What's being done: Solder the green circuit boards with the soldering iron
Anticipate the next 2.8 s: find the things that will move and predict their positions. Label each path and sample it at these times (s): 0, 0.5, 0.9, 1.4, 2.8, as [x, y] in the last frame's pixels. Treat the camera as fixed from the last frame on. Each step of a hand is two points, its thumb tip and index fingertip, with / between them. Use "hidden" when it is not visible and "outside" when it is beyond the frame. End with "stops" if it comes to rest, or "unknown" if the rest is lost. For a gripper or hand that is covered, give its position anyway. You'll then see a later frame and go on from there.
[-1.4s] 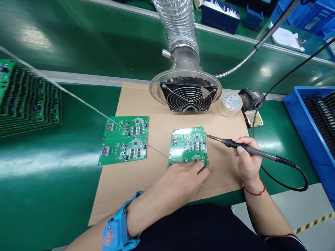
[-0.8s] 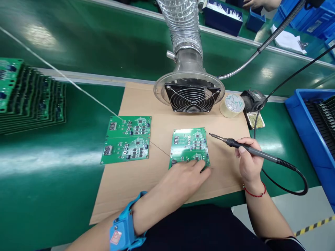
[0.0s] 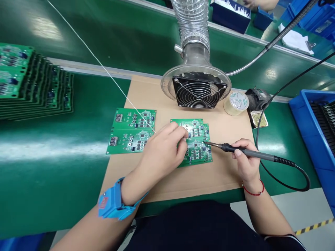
thin solder wire: [113, 79] [115, 86] [119, 87] [121, 86] [93, 103]
left hand: [180, 137]/[185, 141] [186, 140]/[190, 143] [189, 141]/[193, 146] [193, 141]/[196, 145] [172, 124]/[174, 116]

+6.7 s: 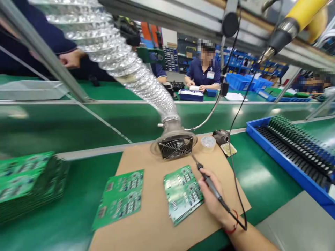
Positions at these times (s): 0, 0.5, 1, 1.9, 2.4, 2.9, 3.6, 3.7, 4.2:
soldering iron with grey handle: [210, 184] [217, 180] [218, 185] [217, 189] [217, 188] [219, 190] [219, 190] [219, 191] [216, 192]
thin solder wire: hidden [85, 128] [106, 136] [114, 149] [114, 152] [120, 150] [123, 151] [125, 149] [122, 151]
right hand: [200, 181]/[199, 171] [206, 178]/[206, 169] [207, 184]/[205, 175] [207, 187]/[203, 183] [207, 187]/[203, 183] [209, 189]/[205, 186] [209, 190]/[206, 186] [209, 190]/[206, 186] [206, 191]/[202, 187]

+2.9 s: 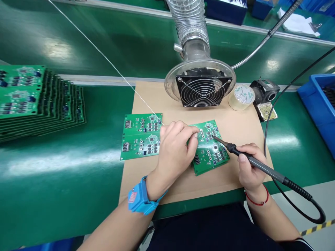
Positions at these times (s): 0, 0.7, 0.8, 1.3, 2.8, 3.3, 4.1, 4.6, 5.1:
thin solder wire: [120, 75] [126, 77] [127, 75] [124, 77] [128, 75] [130, 72] [128, 74] stops
left hand: [194, 132]/[198, 134] [198, 134]/[202, 135] [198, 134]/[202, 136] [197, 133]/[201, 134] [200, 136]/[206, 136] [198, 134]/[202, 137] stops

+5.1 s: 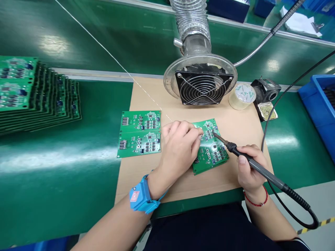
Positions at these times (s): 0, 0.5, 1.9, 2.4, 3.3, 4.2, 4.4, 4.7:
soldering iron with grey handle: [253, 163] [259, 161] [267, 177] [265, 176] [264, 179] [264, 184] stops
thin solder wire: [125, 70] [105, 81] [127, 87] [135, 90] [142, 85] [144, 93] stops
green circuit board: [207, 146] [206, 146] [203, 142] stops
left hand: [198, 132]/[201, 135] [201, 141]/[207, 144] [197, 141]/[201, 146] [204, 144]/[207, 147] [201, 140]/[205, 143] [208, 146]/[209, 149] [208, 145]/[209, 149] [206, 143]/[208, 145]
right hand: [237, 156]/[235, 151] [244, 154]/[243, 145] [247, 169]/[245, 165] [243, 166]/[241, 163] [244, 169]/[242, 165] [245, 174]/[243, 169] stops

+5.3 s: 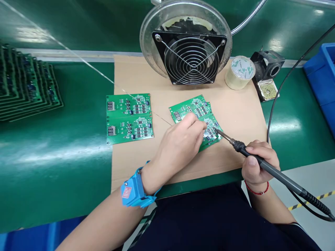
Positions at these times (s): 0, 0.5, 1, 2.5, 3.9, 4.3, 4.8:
soldering iron with grey handle: [264, 164] [265, 164] [264, 164] [264, 164] [255, 107] [261, 107] [272, 110]
thin solder wire: [107, 79] [111, 82] [115, 83] [105, 88] [63, 65] outside outside
green circuit board: [195, 123] [195, 123] [195, 123] [195, 123] [195, 123] [196, 123] [118, 115]
left hand: [200, 127]/[203, 131] [203, 131]/[205, 136] [206, 132]/[206, 139] [200, 125]/[206, 120] [175, 105]/[170, 97] [180, 110]/[177, 110] [111, 85]/[111, 87]
right hand: [247, 157]/[245, 151] [247, 157]/[243, 153] [247, 157]/[243, 153] [247, 157]/[243, 153] [246, 103]/[248, 86] [250, 108]/[252, 93] [260, 106]/[263, 94]

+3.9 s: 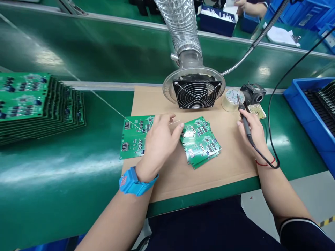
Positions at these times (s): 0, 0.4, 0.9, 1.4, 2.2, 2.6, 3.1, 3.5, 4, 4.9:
soldering iron with grey handle: [246, 125] [251, 126] [259, 128] [259, 131] [219, 156] [227, 147] [221, 149] [244, 133] [250, 131] [246, 133]
thin solder wire: [99, 98] [22, 60] [22, 60] [22, 60] [22, 60] [100, 75] [104, 78] [106, 81] [114, 86] [121, 94]
green circuit board: [199, 140] [198, 140] [140, 134] stops
small stack of green circuit boards: [204, 160] [204, 160] [204, 160] [204, 160] [196, 148] stops
left hand: [180, 124]/[176, 118] [183, 129]/[181, 128] [133, 111]/[132, 112] [130, 114]/[127, 111] [189, 131]/[190, 126] [193, 137]/[194, 138] [203, 147]/[205, 146] [191, 139]/[193, 143] [178, 132]/[186, 133] [180, 130]/[185, 133]
right hand: [238, 122]/[239, 109] [242, 127]/[242, 115] [249, 125]/[251, 116] [248, 129]/[249, 119] [212, 159]/[209, 142] [213, 151]/[214, 133] [207, 152]/[207, 138] [229, 134]/[233, 121] [244, 127]/[241, 122] [239, 129]/[233, 129]

